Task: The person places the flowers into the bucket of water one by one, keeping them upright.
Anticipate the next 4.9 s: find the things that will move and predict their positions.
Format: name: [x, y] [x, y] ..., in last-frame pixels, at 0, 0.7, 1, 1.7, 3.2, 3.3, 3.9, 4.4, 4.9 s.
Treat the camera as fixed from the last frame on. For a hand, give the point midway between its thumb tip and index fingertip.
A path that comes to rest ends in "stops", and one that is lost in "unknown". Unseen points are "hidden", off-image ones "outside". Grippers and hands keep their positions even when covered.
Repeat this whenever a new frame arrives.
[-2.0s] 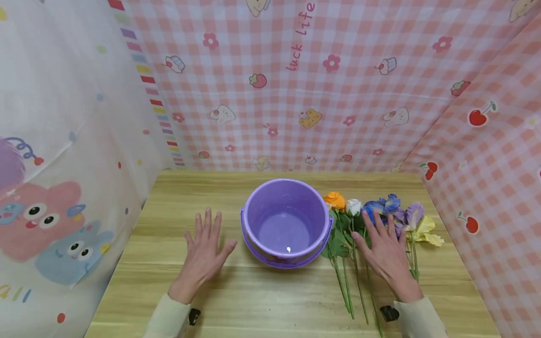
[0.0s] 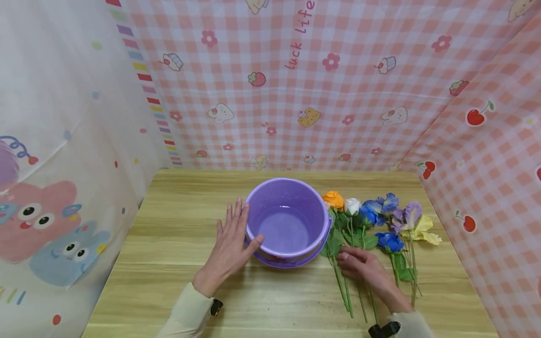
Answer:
peach rose: [334, 248] [332, 248] [332, 247] [338, 236] [347, 177] [345, 174] [327, 157] [306, 158] [288, 182]
right hand: [337, 247] [332, 253] [331, 254] [335, 245] [343, 194] [341, 191] [323, 180] [302, 183] [287, 200]

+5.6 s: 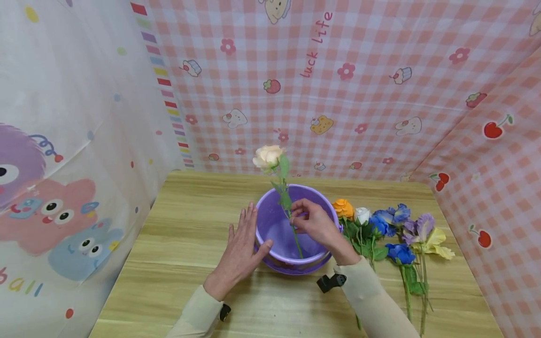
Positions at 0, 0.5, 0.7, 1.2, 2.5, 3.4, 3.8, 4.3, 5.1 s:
peach rose: [283, 192] [282, 196] [278, 197] [278, 201] [279, 210] stops
right hand: [289, 214] [287, 214] [287, 216] [287, 221] [326, 200] [363, 222] [369, 235] [374, 252] [369, 260]

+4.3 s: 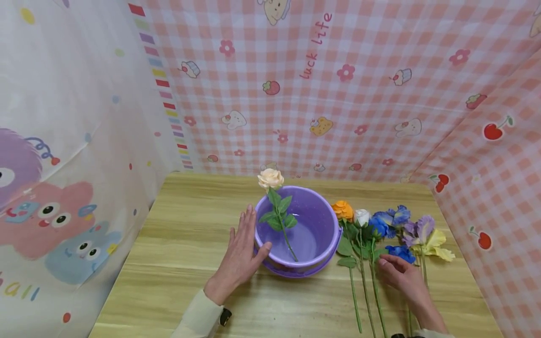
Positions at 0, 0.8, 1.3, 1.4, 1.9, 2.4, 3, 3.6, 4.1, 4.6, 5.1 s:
blue rose: [373, 263] [373, 263] [373, 263] [373, 264] [375, 261] [382, 254] [386, 238] [384, 218] [380, 206] [374, 190] [363, 173]
right hand: [374, 253] [369, 262] [368, 262] [367, 262] [369, 259] [373, 251] [378, 235] [375, 218] [372, 207] [365, 193] [352, 180]

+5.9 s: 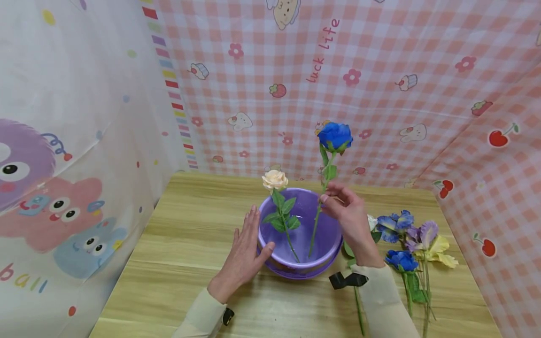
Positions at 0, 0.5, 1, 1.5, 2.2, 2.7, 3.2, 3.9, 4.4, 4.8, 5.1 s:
blue rose: [325, 183] [310, 194] [301, 200] [298, 203] [294, 205] stops
right hand: [320, 190] [307, 203] [300, 210] [297, 213] [295, 211] [310, 195] [343, 198] [376, 217] [378, 233] [378, 243] [372, 248]

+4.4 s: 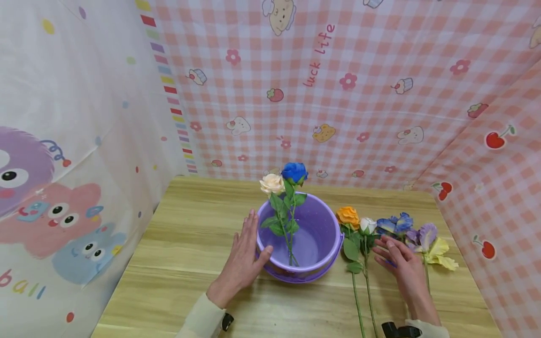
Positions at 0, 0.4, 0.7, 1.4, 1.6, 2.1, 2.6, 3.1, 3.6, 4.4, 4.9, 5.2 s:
white rose: [366, 265] [366, 265] [366, 265] [366, 265] [362, 263] [357, 262] [354, 263] [351, 259] [355, 248] [348, 235] [355, 221] [360, 212]
right hand: [377, 235] [377, 246] [372, 251] [368, 261] [366, 262] [361, 258] [356, 260] [358, 257] [362, 247] [370, 236] [372, 223] [372, 214]

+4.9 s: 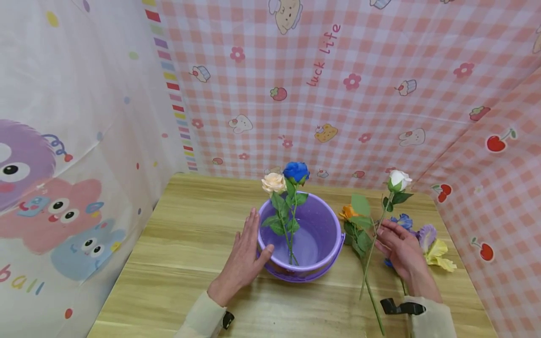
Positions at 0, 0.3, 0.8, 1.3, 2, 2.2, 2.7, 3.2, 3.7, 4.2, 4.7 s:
white rose: [380, 223] [380, 214] [377, 196] [366, 184] [350, 174] [344, 173] [328, 184] [314, 195] [304, 199] [302, 205] [303, 208]
right hand: [373, 223] [373, 214] [369, 200] [359, 189] [343, 178] [337, 178] [322, 189] [310, 202] [302, 210] [301, 210] [318, 207]

